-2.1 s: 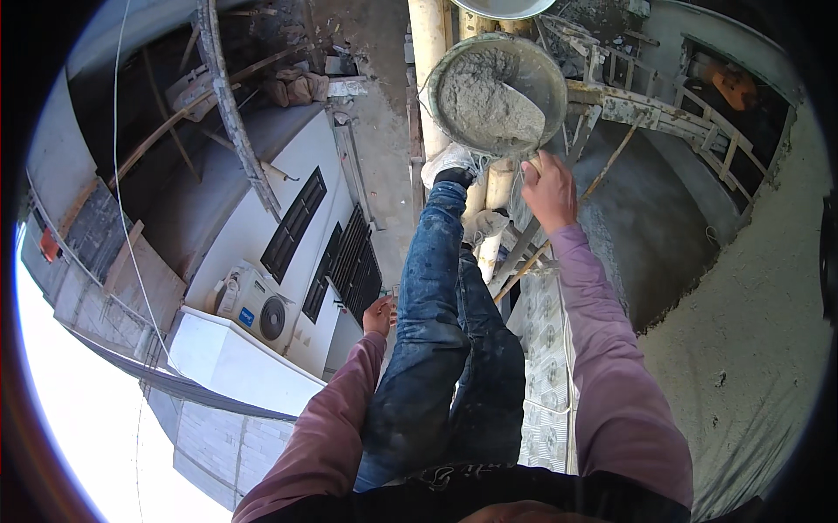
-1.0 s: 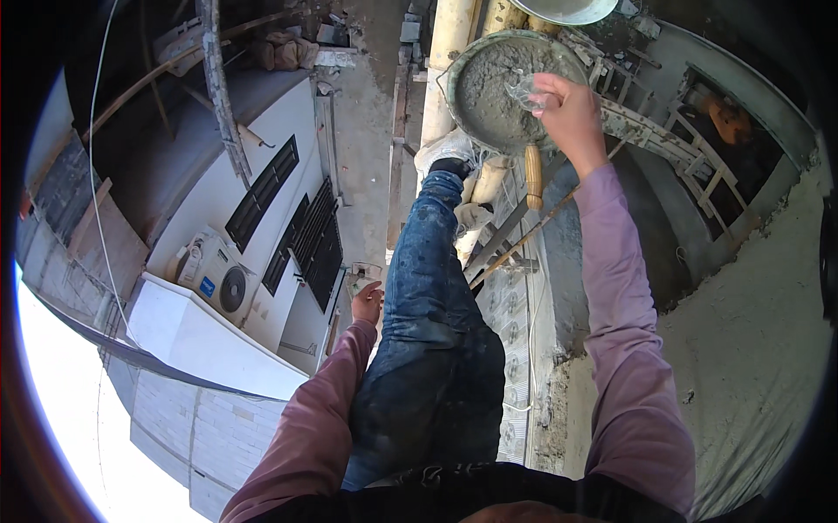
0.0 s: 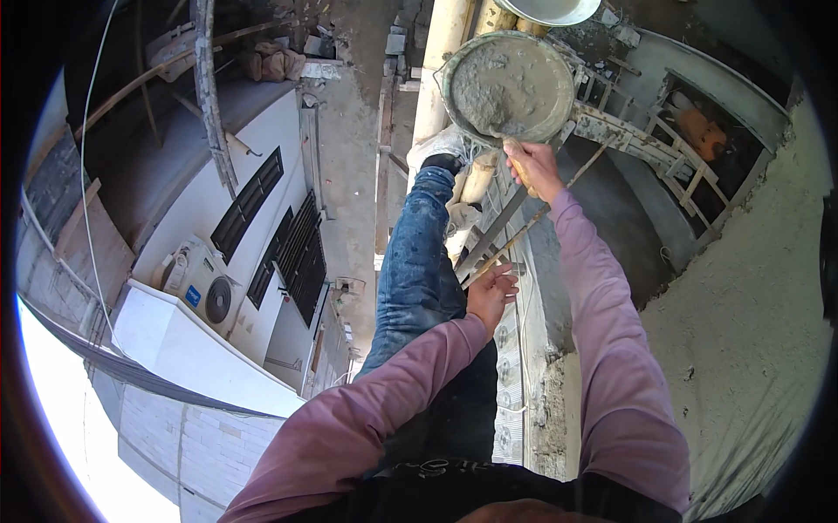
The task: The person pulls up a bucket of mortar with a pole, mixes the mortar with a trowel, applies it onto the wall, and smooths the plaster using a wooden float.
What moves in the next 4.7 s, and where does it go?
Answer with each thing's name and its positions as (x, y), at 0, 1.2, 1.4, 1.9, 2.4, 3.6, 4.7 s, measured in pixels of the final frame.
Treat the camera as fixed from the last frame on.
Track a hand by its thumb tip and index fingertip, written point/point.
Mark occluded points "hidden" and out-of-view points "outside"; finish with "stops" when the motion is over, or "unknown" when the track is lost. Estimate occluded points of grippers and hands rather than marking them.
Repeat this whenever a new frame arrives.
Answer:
pointed trowel with wooden handle: (513, 154) (527, 108) (525, 123) (558, 111) (567, 118) (525, 115) (501, 129)
left hand: (505, 274)/(508, 264) (506, 276)/(513, 268) (502, 275)/(509, 266) (509, 277)/(516, 268) (507, 276)/(514, 268) (506, 276)/(513, 268) (514, 279)/(522, 273)
right hand: (508, 153)/(511, 159) (529, 130)/(540, 122) (536, 157)/(548, 143) (550, 150)/(560, 142) (555, 157)/(566, 148) (526, 165)/(540, 152) (496, 133)/(509, 130)

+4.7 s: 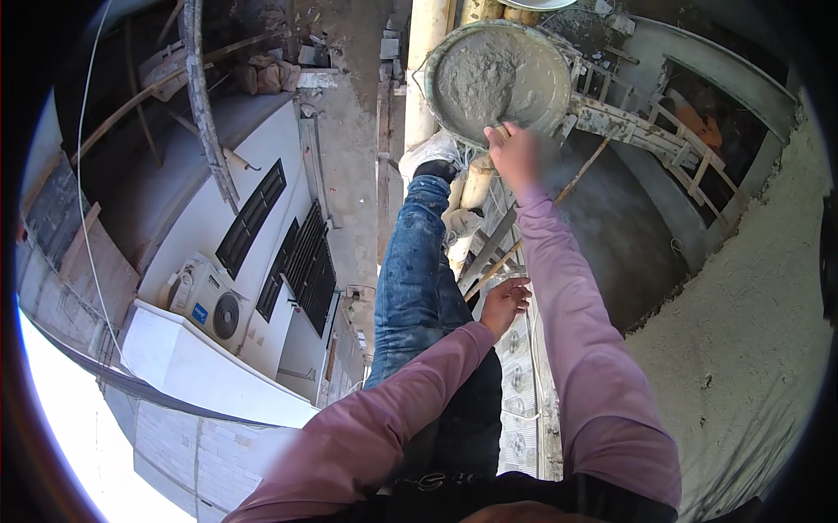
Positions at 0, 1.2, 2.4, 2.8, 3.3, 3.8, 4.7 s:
pointed trowel with wooden handle: (499, 126) hidden (718, 513) hidden (680, 488) (506, 101) hidden
left hand: (521, 285)/(530, 278) (513, 283)/(520, 274) (272, 257)/(274, 239) (291, 252)/(294, 219) (257, 315)/(255, 297) (327, 386)/(326, 378) (336, 252)/(341, 239)
right hand: (494, 130)/(508, 126) (489, 135)/(498, 142) outside/(691, 513) unknown

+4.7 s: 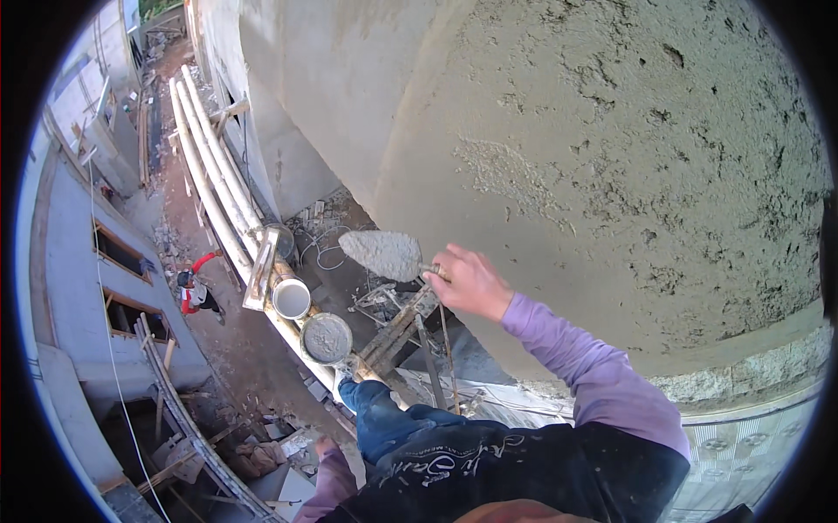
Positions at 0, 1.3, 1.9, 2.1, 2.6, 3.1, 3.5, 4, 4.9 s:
pointed trowel with wooden handle: (393, 258) (338, 341) (350, 296) (381, 227) (549, 48) (375, 299) (334, 346) (339, 303) (462, 180)
left hand: (331, 434)/(332, 432) outside (368, 491)/(364, 485) (345, 451)/(348, 449) (322, 443)/(324, 442) (396, 505)/(393, 507) outside (392, 493)/(389, 498) (347, 474)/(345, 475)
right hand: (432, 274)/(441, 266) (345, 350)/(349, 346) (373, 309)/(377, 300) (418, 247)/(425, 235) (558, 57)/(558, 75) (393, 311)/(399, 304) (339, 355)/(343, 352) (364, 313)/(370, 306) (474, 195)/(478, 202)

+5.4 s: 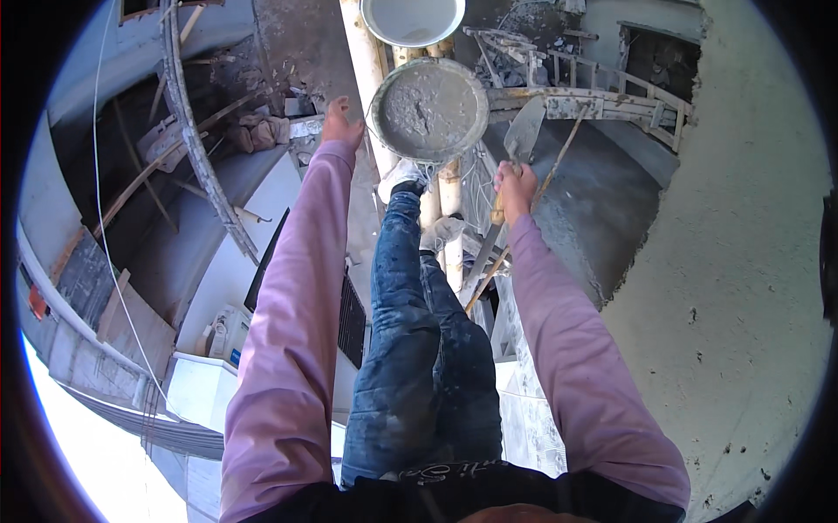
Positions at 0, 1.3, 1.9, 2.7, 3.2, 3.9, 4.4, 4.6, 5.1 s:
pointed trowel with wooden handle: (520, 144) (541, 164) (660, 338) (607, 460) (546, 422) (553, 434) outside hidden (603, 467)
green mortar bucket: (429, 110) (449, 204) (523, 432) (537, 468) (540, 464) (536, 472) (530, 448) (530, 446) (536, 454)
left hand: (355, 122)/(339, 99) (377, 224)/(377, 221) (432, 453)/(433, 464) (466, 455)/(472, 465) (476, 449)/(480, 460) (469, 456)/(473, 466) (459, 435)/(466, 445) (463, 433)/(468, 442) (472, 441)/(478, 451)
right hand: (497, 161)/(501, 162) (534, 176)/(538, 173) (626, 353)/(617, 354) (590, 474)/(604, 462) (541, 435)/(550, 423) (549, 451)/(554, 438) outside unknown

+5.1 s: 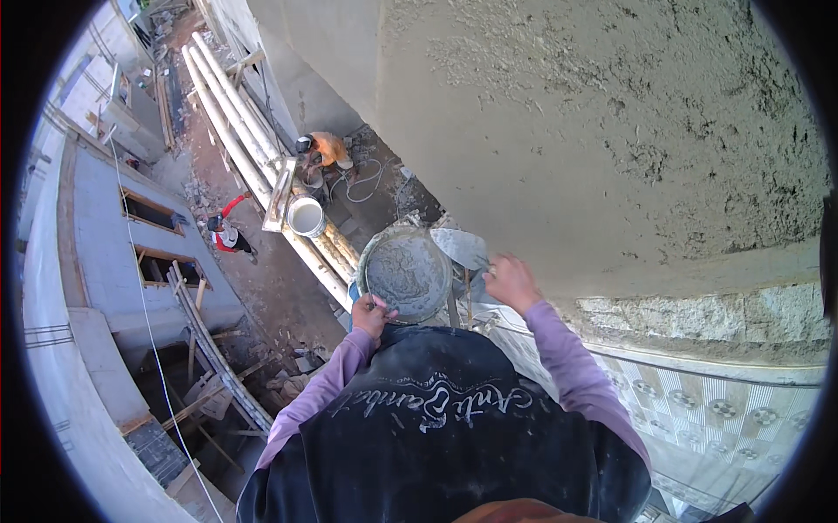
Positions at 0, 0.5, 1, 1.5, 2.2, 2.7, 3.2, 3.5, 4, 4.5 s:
pointed trowel with wooden handle: (466, 251) (419, 271) (390, 78) (474, 223) (408, 183) outside (426, 248) (419, 272) (401, 30) (475, 166)
green mortar bucket: (403, 275) (403, 269) (383, 272) (390, 269) (388, 266) (387, 269) (400, 264) (395, 268) stops
right hand: (490, 269)/(496, 261) (443, 293)/(449, 285) (484, 80)/(482, 96) (499, 251)/(506, 245) (451, 207)/(460, 193) outside (446, 266)/(453, 262) (440, 282)/(447, 278) (459, 24)/(460, 39) (507, 201)/(513, 197)

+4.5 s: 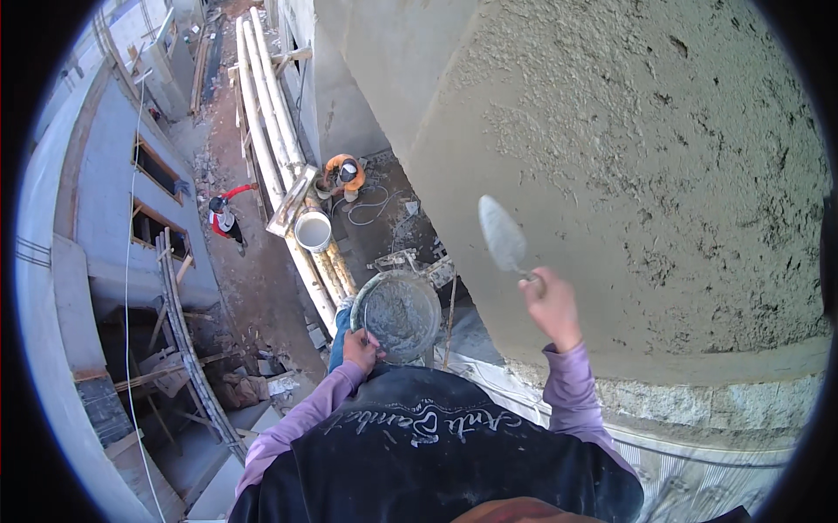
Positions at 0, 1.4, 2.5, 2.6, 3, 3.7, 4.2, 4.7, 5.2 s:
pointed trowel with wooden handle: (507, 245) (706, 79) (437, 281) (449, 230) outside (421, 328) (465, 225) (702, 147) (426, 329)
green mortar bucket: (395, 315) (396, 315) (398, 316) (401, 314) (400, 317) (407, 315) (402, 314) (397, 325) (414, 322)
right hand: (528, 283)/(533, 279) (699, 92)/(681, 97) (465, 304)/(474, 294) (488, 265)/(498, 255) outside/(603, 1) (434, 340)/(441, 337) (502, 267)/(515, 255) (687, 164)/(668, 166) (443, 351)/(449, 347)

